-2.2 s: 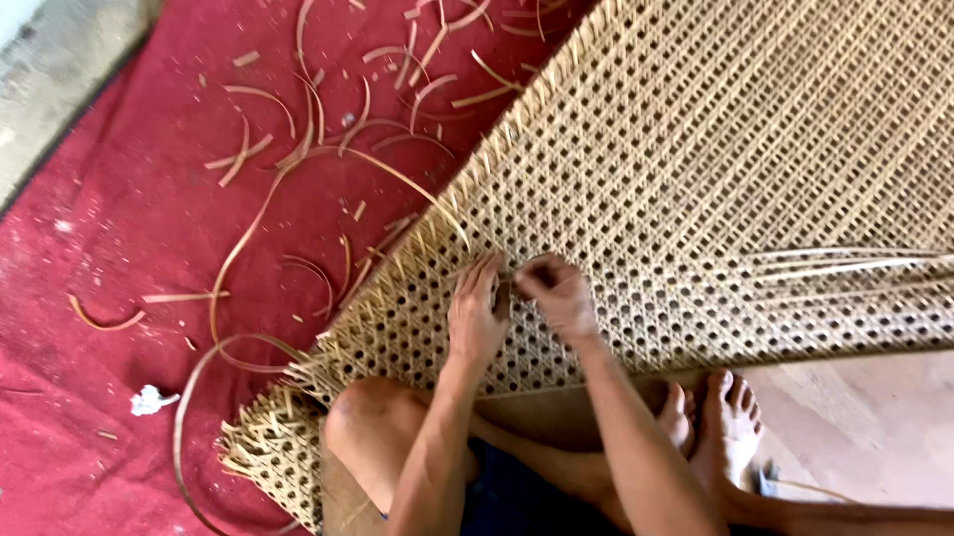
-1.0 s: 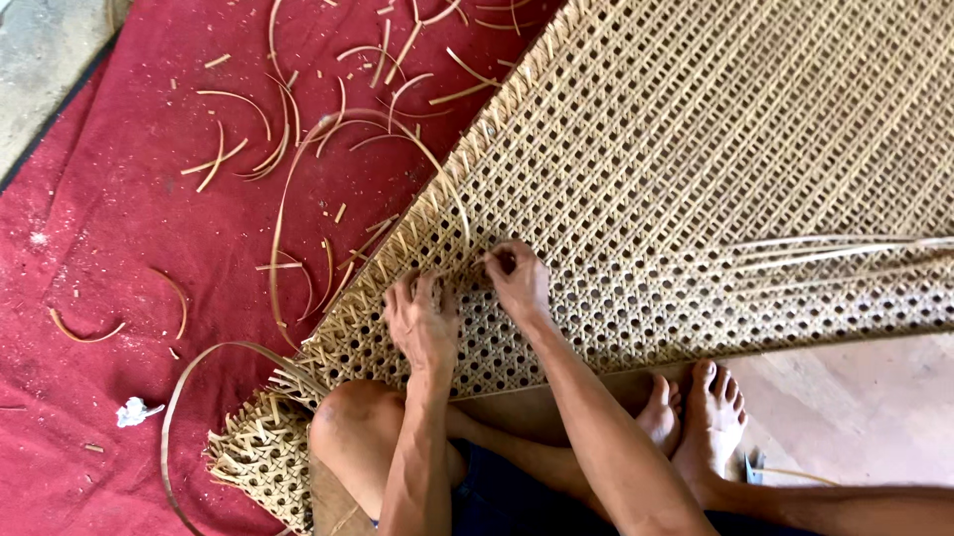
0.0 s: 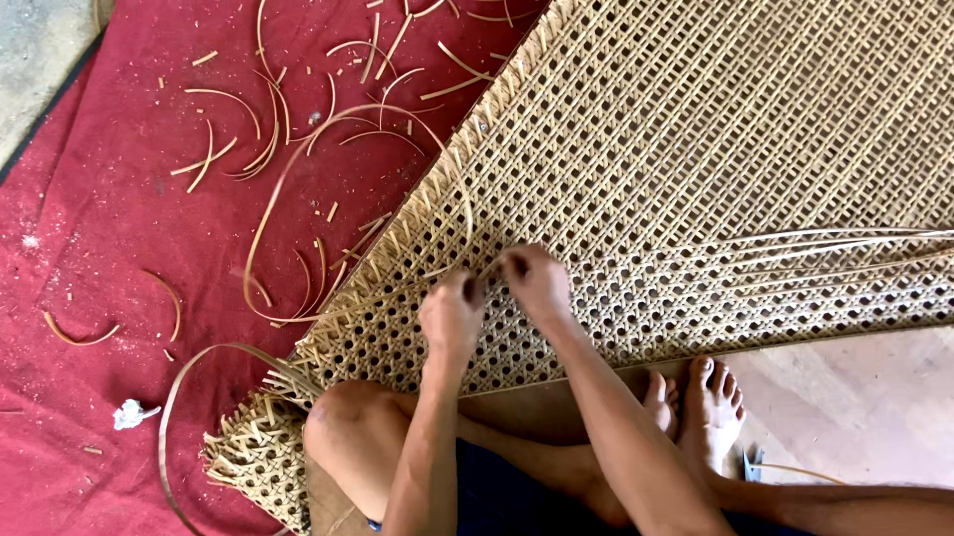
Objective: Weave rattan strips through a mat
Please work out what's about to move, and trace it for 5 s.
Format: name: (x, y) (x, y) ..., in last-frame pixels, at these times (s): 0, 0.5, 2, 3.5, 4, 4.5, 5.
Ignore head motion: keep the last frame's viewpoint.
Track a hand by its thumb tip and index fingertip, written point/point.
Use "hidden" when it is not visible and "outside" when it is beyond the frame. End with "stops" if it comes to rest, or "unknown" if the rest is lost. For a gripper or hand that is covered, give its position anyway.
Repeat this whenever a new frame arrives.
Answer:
long rattan weaving strip: (298, 152) (298, 154) (623, 253) (526, 264) (603, 254) (669, 230) (736, 246)
left hand: (482, 285)/(478, 280) (468, 294)/(470, 290) (311, 268)/(242, 272) (416, 274)/(422, 267) (391, 286)/(396, 271) (422, 285)/(421, 278) (417, 295)/(422, 283)
right hand: (503, 257)/(505, 257) (482, 273)/(486, 266) (862, 235)/(860, 229) (613, 231)/(590, 244) (695, 232)/(675, 246) (527, 252)/(512, 271) (699, 244)/(674, 247)

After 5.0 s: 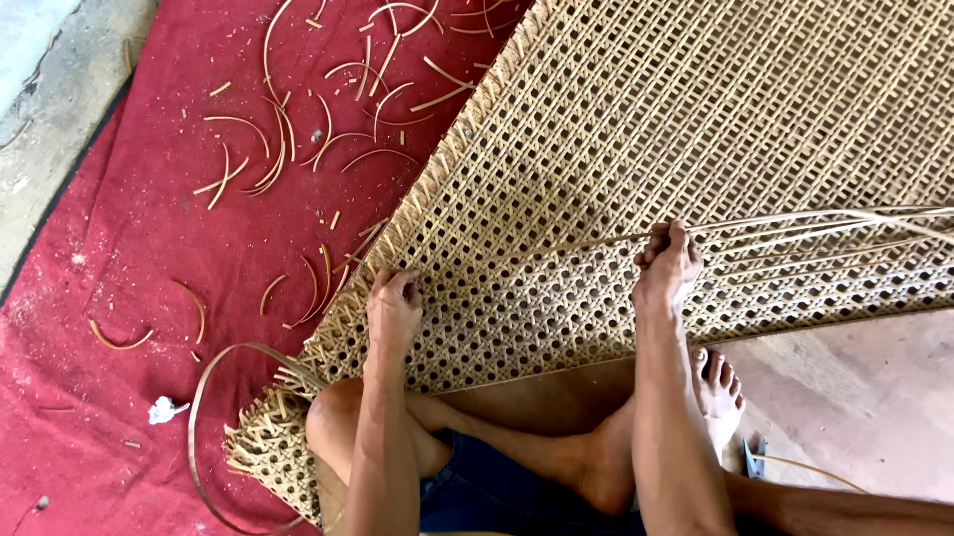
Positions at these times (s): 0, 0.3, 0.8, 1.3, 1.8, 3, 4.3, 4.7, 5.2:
long rattan weaving strip: (715, 226) (629, 249) (701, 361) (488, 338) (392, 329) (330, 316) (348, 230) (347, 292) (357, 173)
left hand: (414, 289)/(418, 278) (484, 283)/(478, 257) (440, 394)/(445, 387) (6, 358)/outside (592, 332)/(586, 317) (487, 274)/(485, 269) (512, 262)/(500, 252) (463, 289)/(476, 285) (542, 270)/(545, 260)
right hand: (680, 227)/(655, 231) (713, 232)/(686, 233) outside outside (573, 335)/(571, 333) (498, 258)/(501, 253) (542, 240)/(543, 239) (554, 234)/(551, 232) (568, 231)/(569, 231)

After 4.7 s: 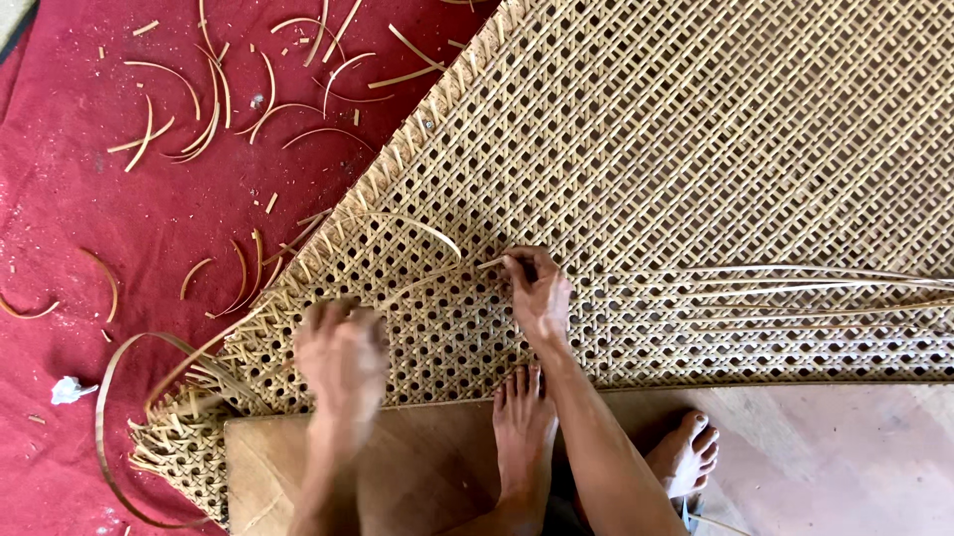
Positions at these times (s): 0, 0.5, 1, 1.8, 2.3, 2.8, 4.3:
long rattan weaving strip: (253, 313) (280, 169) (261, 186) (265, 186) (259, 184) (268, 186) (584, 263)
left hand: (392, 320)/(407, 316) (489, 300)/(493, 290) (476, 297)/(480, 290) (476, 302)/(481, 293) (489, 282)/(497, 268) (394, 300)/(399, 281) (406, 266)/(415, 263)
right hand: (508, 261)/(506, 257) (522, 262)/(524, 261) (492, 274)/(495, 267) (497, 280)/(501, 266) (510, 270)/(513, 265) (544, 262)/(567, 240) (691, 251)/(671, 259)

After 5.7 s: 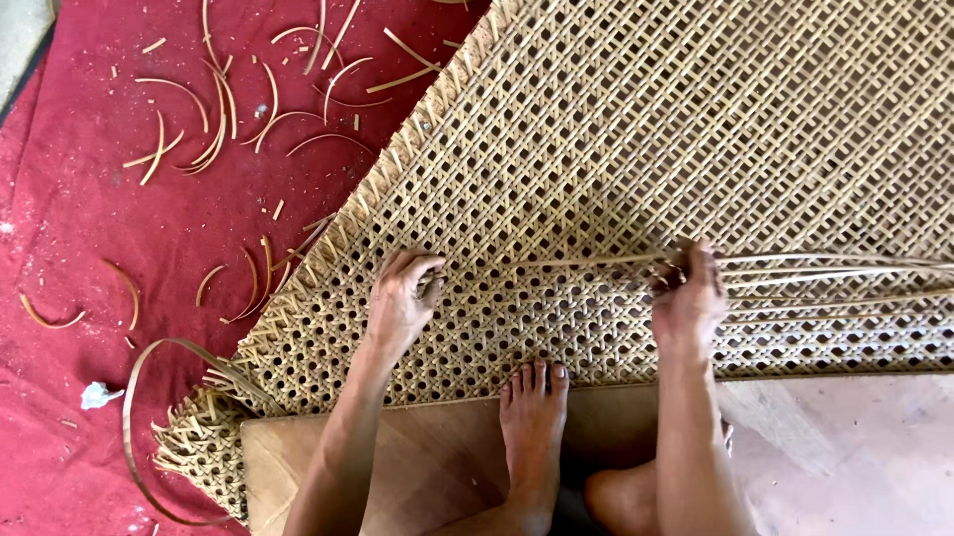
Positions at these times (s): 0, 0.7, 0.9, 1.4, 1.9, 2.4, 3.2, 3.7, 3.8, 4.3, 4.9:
long rattan weaving strip: (596, 261) (607, 274) (621, 290) (590, 359) (352, 340) (334, 324) (310, 324) (314, 292) (325, 276) (329, 279) (365, 325)
left hand: (435, 278)/(440, 260) (441, 273)/(437, 258) (569, 292)/(568, 277) (407, 342)/(398, 358) (575, 308)/(593, 289) (509, 312)/(515, 303) (498, 316)/(503, 306) (575, 280)/(586, 244) (575, 281)/(586, 261) (531, 294)/(538, 286) (486, 320)/(492, 313)
right hand: (708, 249)/(684, 249) (663, 280)/(647, 280) (710, 307)/(696, 300) (877, 332)/(869, 338) (472, 381)/(476, 389) (555, 283)/(556, 276) (525, 269)/(530, 265) (607, 258)/(608, 257) (620, 256)/(620, 255) (547, 263)/(554, 258) (577, 254)/(578, 255)

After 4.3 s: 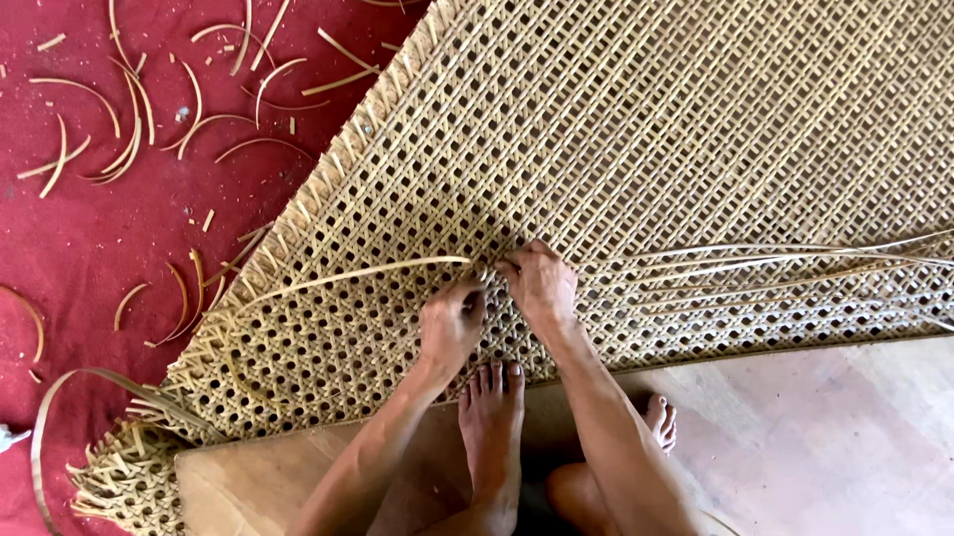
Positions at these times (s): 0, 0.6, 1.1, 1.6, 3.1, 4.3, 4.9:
long rattan weaving strip: (268, 295) (311, 341) (229, 250) (259, 211) (254, 210) (648, 249) (643, 249)
left hand: (483, 298)/(490, 290) (439, 328)/(445, 320) (566, 278)/(577, 248) (510, 298)/(514, 291) (518, 268)/(532, 264) (497, 273)/(459, 226) (430, 262)/(450, 246)
right hand: (497, 267)/(503, 262) (525, 257)/(526, 258) (627, 249)/(630, 246) (522, 263)/(531, 259) (570, 247)/(572, 247) (725, 269)/(725, 258) (713, 239)/(696, 239)

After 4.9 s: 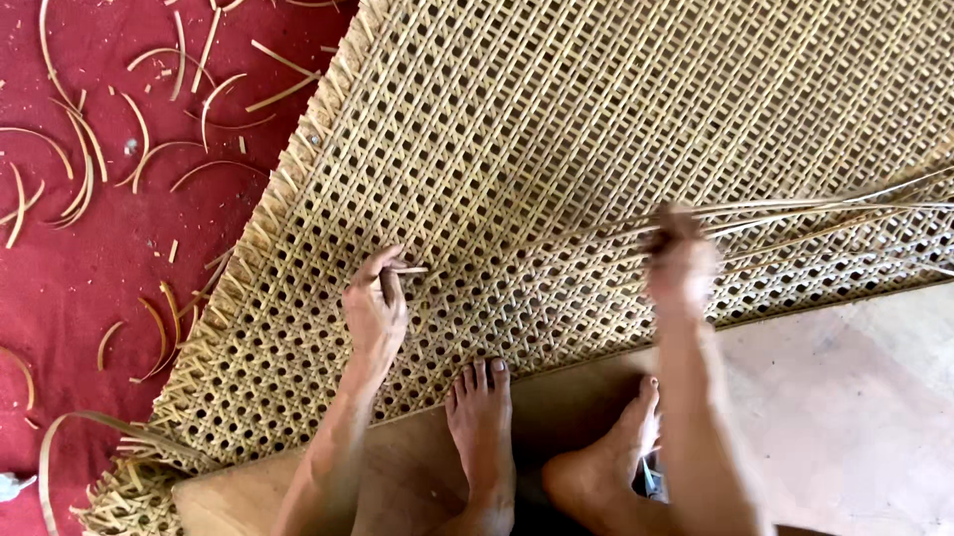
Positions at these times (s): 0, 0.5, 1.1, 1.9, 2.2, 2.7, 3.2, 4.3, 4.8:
long rattan weaving strip: (604, 237) (631, 241) (649, 249) (363, 335) (322, 307) (327, 340) (326, 339) (330, 272) (334, 270)
left hand: (390, 276)/(407, 257) (429, 285)/(441, 267) (476, 278)/(487, 247) (480, 322)/(490, 302) (527, 296)/(535, 288) (512, 293)/(517, 277) (502, 289)/(512, 274) (561, 262)/(573, 249) (530, 287)/(539, 275)
right hand: (676, 217)/(659, 219) (537, 239)/(527, 249) (842, 239)/(819, 245) (574, 312)/(558, 316) (513, 333)/(510, 327) (531, 254)/(533, 253) (522, 260)/(526, 251) (608, 241)/(611, 236) (547, 248)/(550, 242)

